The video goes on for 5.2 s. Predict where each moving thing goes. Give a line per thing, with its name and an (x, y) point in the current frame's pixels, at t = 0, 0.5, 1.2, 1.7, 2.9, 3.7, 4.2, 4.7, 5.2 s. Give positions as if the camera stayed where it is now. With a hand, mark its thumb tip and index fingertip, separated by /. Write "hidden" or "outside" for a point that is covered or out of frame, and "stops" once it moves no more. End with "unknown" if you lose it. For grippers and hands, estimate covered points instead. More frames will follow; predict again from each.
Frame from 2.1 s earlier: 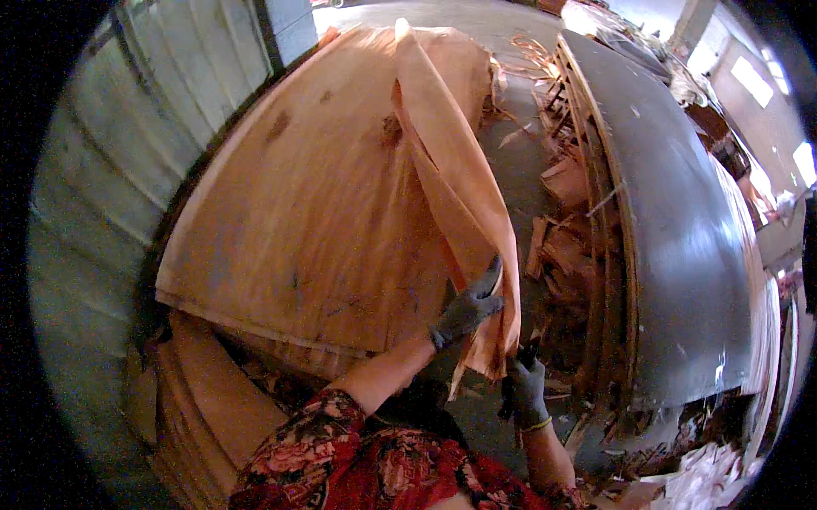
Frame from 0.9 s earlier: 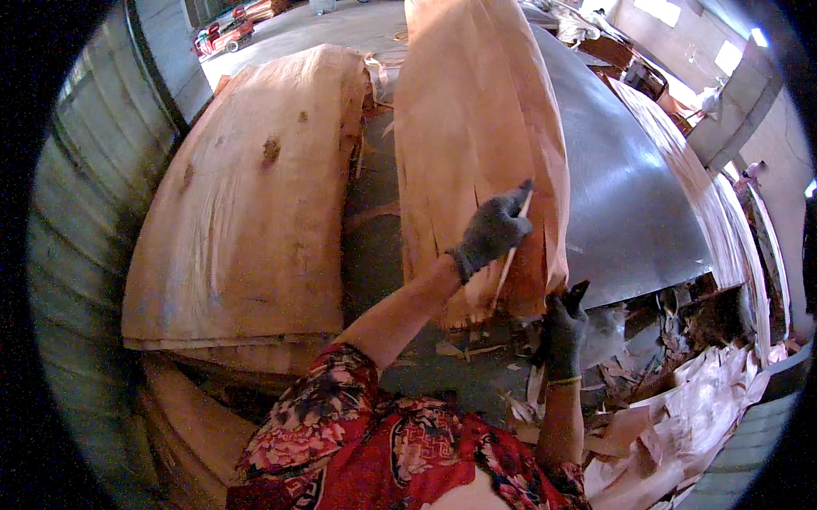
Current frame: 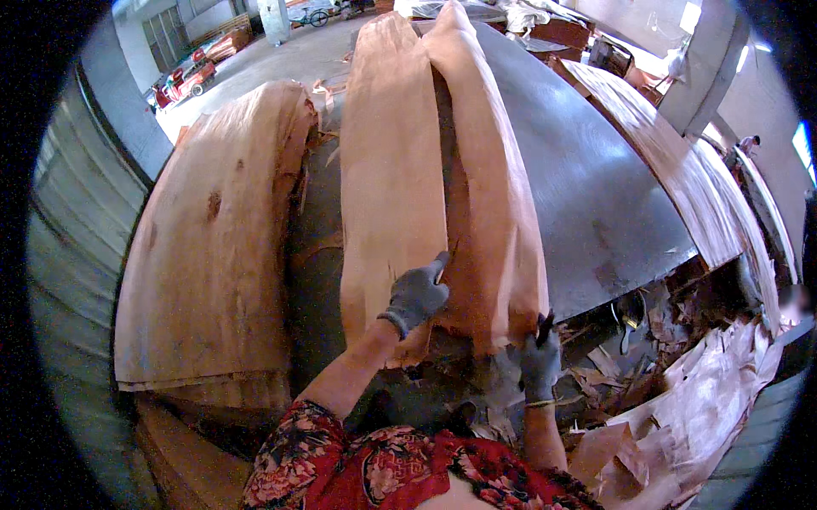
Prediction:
large split wood veneer sheet: (440, 159) (470, 176) (461, 188) (455, 187) (523, 191) (524, 201) (565, 171) (538, 153) (481, 173)
long thin bamboo stick: hidden hidden hidden hidden (589, 118) (607, 125) (596, 209) (598, 191) (582, 185)
black utility knife: (545, 329) (568, 349) (590, 356) (607, 361) (629, 337) hidden hidden (627, 296) (613, 275)
left hand: (437, 288)/(441, 254) (465, 294)/(441, 252) (541, 334)/(538, 299) (544, 313)/(545, 284) (481, 345)/(488, 322) (638, 258)/(607, 226) (588, 234)/(586, 222) (440, 244)/(435, 235) (368, 287)/(367, 285)
right hand: (531, 336)/(539, 319) (552, 346)/(554, 341) (592, 356)/(591, 364) (593, 364)/(591, 363) (626, 338)/(626, 334) (600, 337)/(602, 337) (612, 348)/(615, 334) (624, 300)/(620, 298) (609, 283)/(606, 277)

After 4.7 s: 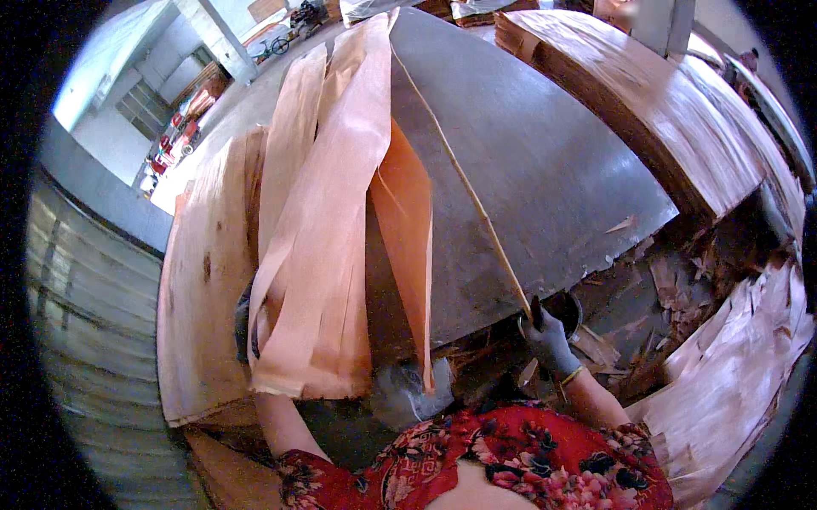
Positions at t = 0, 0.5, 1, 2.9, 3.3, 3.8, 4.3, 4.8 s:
large split wood veneer sheet: (334, 198) (318, 225) (316, 238) (325, 198) (360, 181) (353, 216) (367, 235) (363, 211)
long thin bamboo stick: (470, 189) (438, 192) (443, 216) (456, 189) (510, 231) (488, 203) (488, 228) (469, 203)
black utility knife: (536, 312) (501, 293) (498, 310) (515, 307) (539, 271) (559, 338) (545, 324) (528, 307)
left hand: (268, 313)/(271, 304) (266, 339)/(271, 336) (205, 342)/(204, 342) (358, 281)/(359, 281) (463, 197)/(467, 198) (330, 282)/(279, 250) (321, 315)/(294, 306) (326, 312)/(324, 314)
right hand: (527, 320)/(528, 315) (493, 305)/(493, 297) (489, 317)/(491, 307) (505, 309)/(506, 308) (528, 280)/(527, 280) (549, 343)/(548, 340) (533, 331)/(528, 336) (508, 330)/(509, 327)

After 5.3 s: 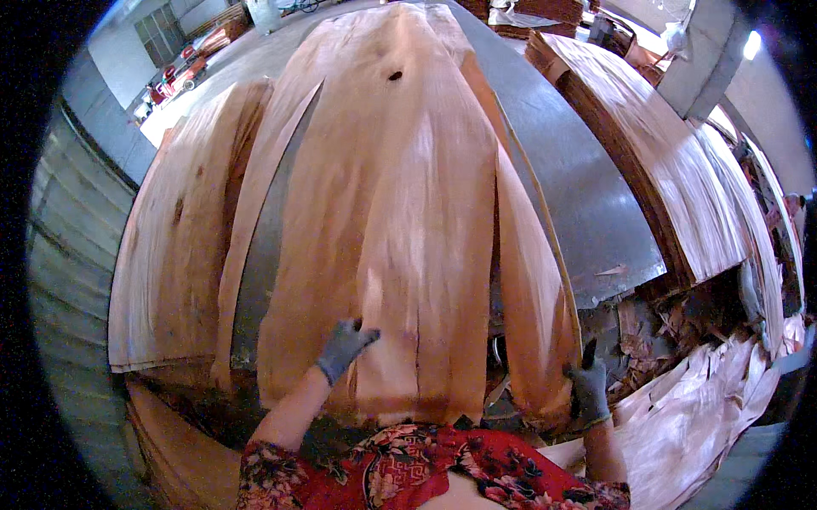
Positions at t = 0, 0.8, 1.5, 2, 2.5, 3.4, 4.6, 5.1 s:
large split wood veneer sheet: (408, 185) (428, 159) (443, 175) (412, 203) (412, 203) (377, 167) (415, 153) (419, 143)
long thin bamboo stick: (543, 204) (588, 186) (637, 158) (522, 210) (461, 183) (443, 163) (517, 151) (502, 165)
black utility knife: (588, 354) (626, 276) (597, 308) (576, 329) (567, 326) (548, 318) (600, 252) (586, 302)
left hand: (381, 334)/(371, 326) (395, 270)/(387, 265) (462, 284)/(449, 270) (287, 344)/(281, 341) (216, 355)/(216, 354) (209, 330)/(209, 325) (286, 300)/(282, 298) (309, 338)/(308, 334)
right hand: (567, 364)/(572, 357) (611, 284)/(615, 276) (669, 236)/(675, 233) (560, 334)/(558, 335) (539, 339)/(540, 344) (532, 312)/(543, 302) (585, 265)/(596, 253) (571, 310)/(573, 305)

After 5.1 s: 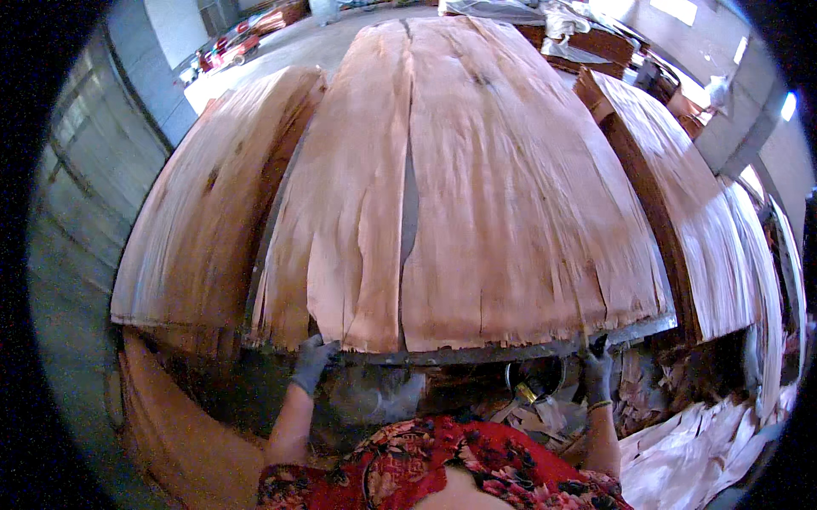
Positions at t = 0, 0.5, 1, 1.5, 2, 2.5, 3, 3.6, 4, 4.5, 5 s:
large split wood veneer sheet: (466, 172) (482, 187) (457, 277) stops
long thin bamboo stick: (546, 210) (572, 226) (728, 258) (670, 245) hidden hidden hidden hidden hidden hidden hidden
black utility knife: (599, 346) (584, 337) (741, 314) (560, 273) (562, 289) stops
white paper tape strip: hidden hidden hidden hidden (390, 416) (366, 427) (494, 408) (470, 422) (455, 409) (494, 400) (522, 392)
left hand: (337, 343)/(336, 338) (448, 345)/(443, 303) (441, 347)/(445, 315) (451, 347)/(459, 319) (380, 411)/(381, 402) (354, 439)/(354, 432) (409, 424)/(410, 410) (443, 419)/(441, 417) (442, 400)/(440, 381) (487, 400)/(488, 392) (498, 397)/(503, 387)
right hand: (584, 352)/(586, 347) (572, 335)/(571, 336) (729, 307)/(729, 307) (557, 280)/(559, 267) (488, 389)/(486, 391) (377, 429)/(372, 427) (661, 372)/(654, 361) (455, 428)/(454, 426) (471, 411)/(469, 410) (493, 408)/(498, 382) (516, 398)/(523, 375)

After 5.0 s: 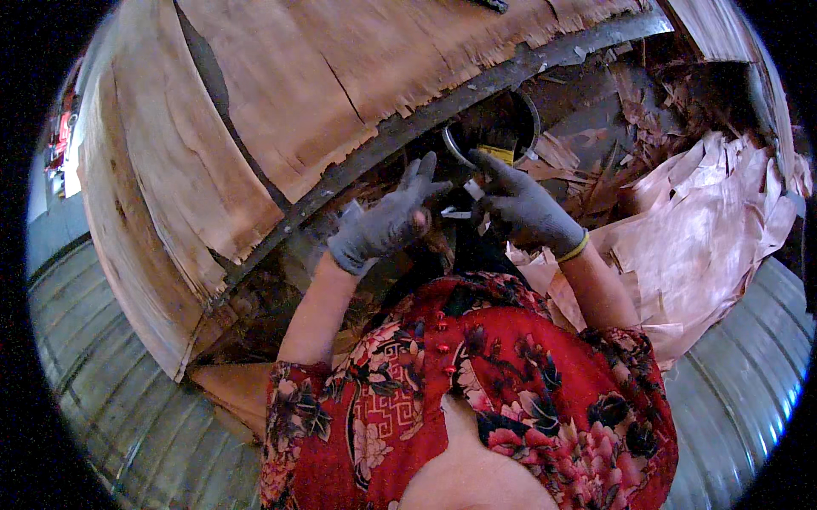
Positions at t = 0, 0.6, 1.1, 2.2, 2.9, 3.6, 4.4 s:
white paper tape strip: (472, 190) (468, 193) (507, 150) (523, 105) (326, 220) (316, 264) (261, 259)
brush with yellow band: (498, 154) (498, 154) (498, 154) (496, 137) (480, 152) (416, 177) hidden
left hand: (433, 218)/(445, 186) (452, 180)/(451, 191) (447, 172)/(448, 183) (445, 161)/(443, 167) (325, 330)/(324, 326) (330, 265)/(335, 256) (206, 269)/(183, 280)
right hand: (473, 198)/(471, 150) (485, 206)/(474, 206) (573, 134)/(569, 122) (500, 153)/(502, 145) (484, 186)/(465, 155) (344, 260)/(341, 261) (296, 233)/(302, 236)

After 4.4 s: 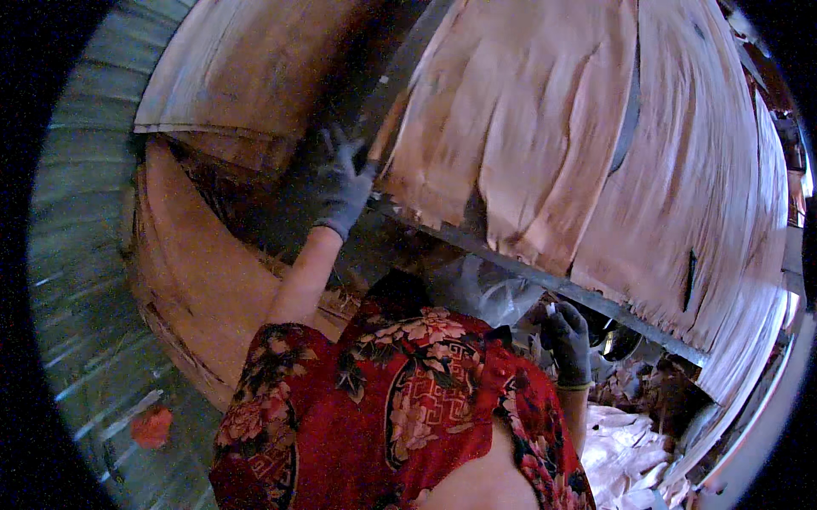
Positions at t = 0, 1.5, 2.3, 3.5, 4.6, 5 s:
large split wood veneer sheet: (613, 140) (599, 139) stops
white paper tape strip: (543, 310) (478, 236) (478, 235) (494, 286) hidden (503, 268)
left hand: (370, 161)/(334, 131) (401, 181)/(383, 141) (406, 181)/(382, 144) (431, 184)/(433, 158) (423, 218)/(419, 187) (419, 214)/(405, 167)
right hand: (553, 310)/(546, 311) (431, 159)/(428, 162) (418, 156)/(436, 173) (448, 193)/(450, 197) (427, 199)/(442, 204) (477, 170)/(473, 170)

